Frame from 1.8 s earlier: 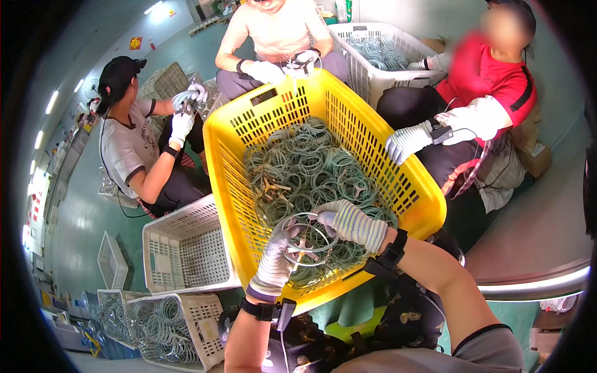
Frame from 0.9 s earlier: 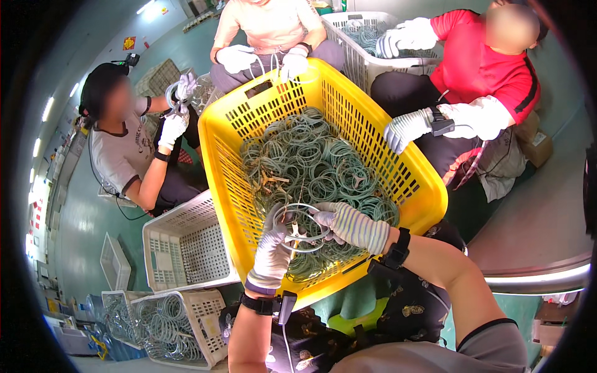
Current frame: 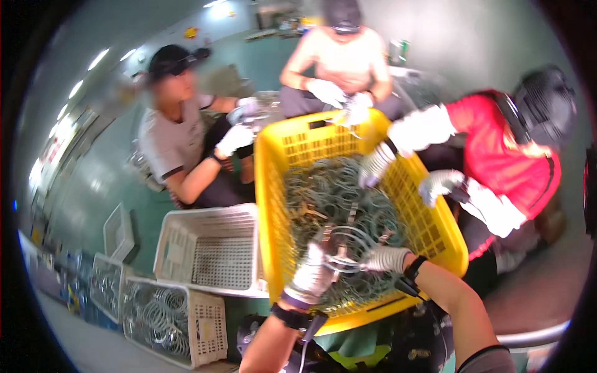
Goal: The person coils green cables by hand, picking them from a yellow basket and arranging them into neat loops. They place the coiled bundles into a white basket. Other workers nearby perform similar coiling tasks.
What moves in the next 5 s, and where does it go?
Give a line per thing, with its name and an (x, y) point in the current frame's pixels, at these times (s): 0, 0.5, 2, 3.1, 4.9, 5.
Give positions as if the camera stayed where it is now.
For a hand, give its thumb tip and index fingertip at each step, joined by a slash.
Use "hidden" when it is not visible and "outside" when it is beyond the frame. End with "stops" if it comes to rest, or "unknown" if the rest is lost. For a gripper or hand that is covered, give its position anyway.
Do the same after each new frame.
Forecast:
green ring coil on metal frame: (347, 250) (339, 239) (354, 260) (334, 244) (351, 254) (351, 252)
left hand: (310, 247)/(334, 231) (306, 234)/(323, 215) (309, 237)/(354, 236) (292, 240)/(328, 228) (329, 245)/(340, 235) (331, 240)/(343, 232)
right hand: (360, 268)/(360, 267) (349, 306)/(349, 303) (376, 238)/(371, 228) (405, 212)/(398, 204) (373, 246)/(367, 247) (375, 246)/(367, 247)

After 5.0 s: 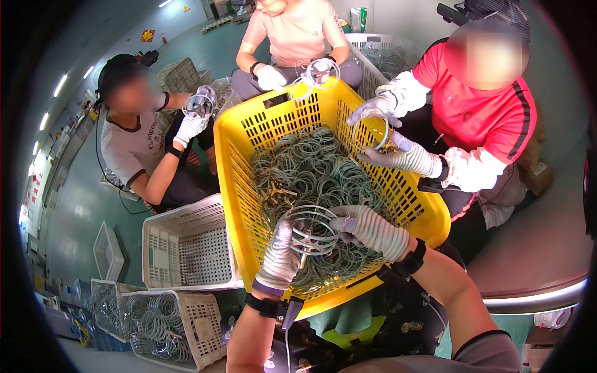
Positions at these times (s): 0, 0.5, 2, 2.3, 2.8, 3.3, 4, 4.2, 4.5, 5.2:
green ring coil on metal frame: (311, 230) (300, 211) (306, 231) (309, 241) (324, 234) (324, 238) (321, 237) (313, 230) (311, 227) (280, 208)
left hand: (284, 222)/(301, 211) (264, 211)/(284, 191) (257, 223)/(303, 213) (257, 232)/(304, 219) (287, 234)/(312, 218) (288, 234)/(311, 222) (288, 229)/(308, 218) (282, 223)/(300, 211) (280, 221)/(300, 211) (232, 217)/(252, 203)
right hand: (334, 221)/(328, 222) (325, 230)/(319, 221) (339, 202)/(333, 193) (349, 188)/(344, 181) (339, 203)/(328, 198) (336, 209)/(327, 206) (335, 211)/(331, 217) (338, 214)/(330, 211) (336, 217)/(329, 213) (334, 239)/(332, 237)

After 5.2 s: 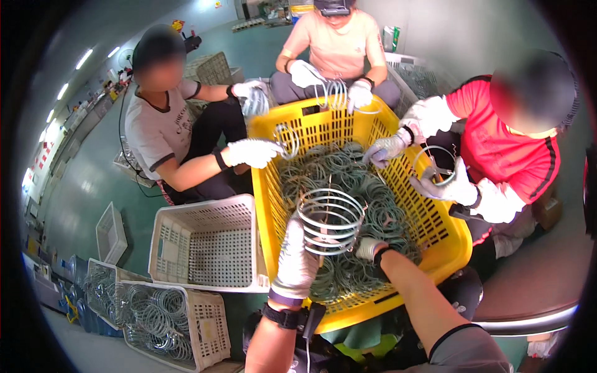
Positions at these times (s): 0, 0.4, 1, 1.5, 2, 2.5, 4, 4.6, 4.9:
green ring coil on metal frame: (330, 222) (330, 227) (358, 242) (353, 242) (351, 242) (314, 222) (222, 259) stops
left hand: (282, 226)/(299, 214) (296, 226)/(309, 211) (351, 249)/(339, 224) (343, 248)/(330, 221) (341, 248)/(330, 223) (278, 224)/(297, 210) (323, 277)/(303, 244) (337, 275)/(331, 251) (340, 262)/(337, 244)
right hand: (352, 255)/(350, 253) (362, 213)/(365, 210) (380, 221)/(373, 215) (378, 230)/(369, 226) (375, 235)/(365, 230) (389, 218)/(379, 222) (310, 215)/(313, 211) (315, 224)/(315, 222) (320, 234)/(320, 227)

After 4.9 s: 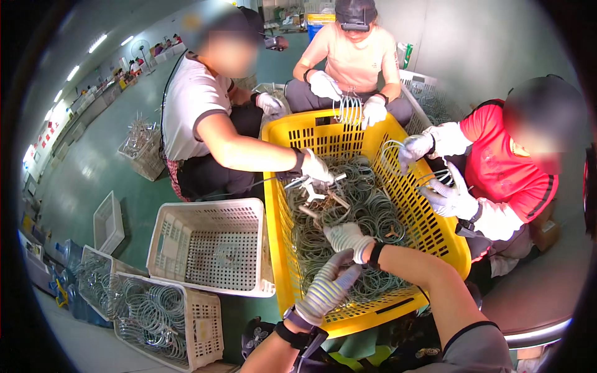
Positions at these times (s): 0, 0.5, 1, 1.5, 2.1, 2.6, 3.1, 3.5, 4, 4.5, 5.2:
three-pronged metal frame: (325, 213) (358, 270) (352, 268) (342, 266) (353, 250) (345, 243) (346, 246) (337, 236) (338, 249) (362, 275) (352, 265)
green ring: hidden hidden hidden hidden hidden hidden hidden hidden (375, 246) (379, 248) (375, 260)
left hand: (357, 269)/(354, 253) (365, 283)/(347, 254) (344, 268)/(345, 261) (332, 268)/(332, 251) (343, 262)/(340, 240) (338, 256)/(334, 233) (343, 254)/(338, 231) (336, 252)/(330, 230) (335, 249)/(330, 231) (370, 277)/(380, 261) (354, 261)/(365, 249)
right hand: (333, 241)/(333, 234) (378, 265)/(374, 265) (393, 248)/(385, 240) (360, 273)/(360, 263) (333, 306)/(331, 296) (338, 306)/(338, 303) (317, 295)/(312, 286) (336, 273)/(341, 268) (377, 269)/(378, 261) (383, 274)/(380, 270) (381, 269)/(377, 264)

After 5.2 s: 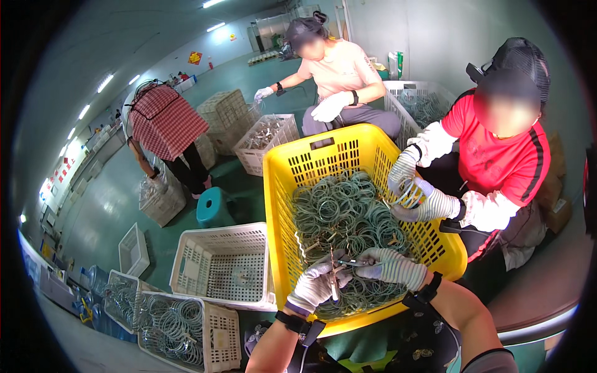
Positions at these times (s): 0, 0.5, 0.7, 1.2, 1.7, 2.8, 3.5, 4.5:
three-pronged metal frame: (328, 268) (317, 252) (331, 262) (332, 270) (330, 258) (346, 280) (341, 277) (336, 270)
green ring: (353, 263) (334, 256) (340, 269) (347, 246) (362, 261) (358, 248) (348, 269) (355, 267)
left hand: (328, 264)/(341, 254) (309, 257)/(314, 245) (321, 264)/(329, 250) (331, 269)/(338, 255) (322, 262)/(311, 243) (314, 261)/(346, 256) (323, 260)/(342, 261) (340, 265)/(328, 250)
right hand: (358, 271)/(357, 267) (367, 285)/(381, 286) (362, 266)/(372, 275) (372, 235)/(365, 237) (377, 245)/(369, 237) (363, 253)/(355, 250) (358, 261)/(353, 259) (359, 264)/(354, 260)

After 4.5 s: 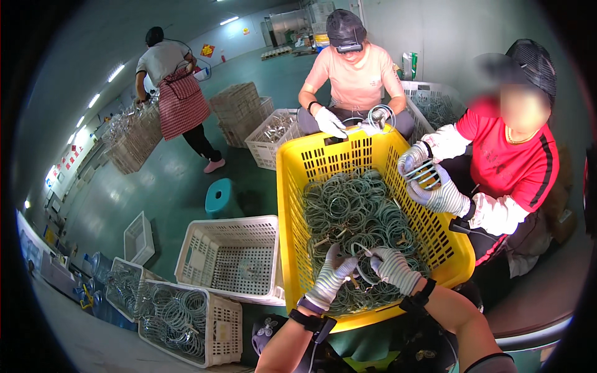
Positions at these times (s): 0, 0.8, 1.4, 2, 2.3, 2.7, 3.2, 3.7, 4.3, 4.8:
three-pronged metal frame: (349, 265) (355, 273) (348, 260) (326, 236) (328, 235) (324, 233) (326, 248) (341, 250) (357, 269) (351, 270)
green ring: (366, 264) (358, 269) (351, 258) (326, 235) (327, 235) (321, 238) (324, 247) (341, 249) (358, 270) (356, 273)
green ring: hidden hidden hidden hidden hidden (356, 253) (377, 240) (381, 235) (362, 253) (355, 262)
left hand: (354, 260)/(340, 245) (343, 267)/(338, 241) (340, 259)/(336, 238) (309, 233)/(307, 220) (316, 231)/(313, 219) (305, 236)/(301, 222) (311, 243)/(309, 231) (333, 248)/(327, 233) (341, 254)/(350, 246) (345, 260)/(348, 248)
right hand: (371, 260)/(366, 257) (368, 258)/(361, 260) (374, 257)/(356, 270) (363, 269)/(366, 267) (356, 297)/(358, 296) (360, 261)/(359, 256) (394, 232)/(387, 228) (393, 229)/(386, 221) (377, 247)/(369, 241) (369, 254)/(361, 253)

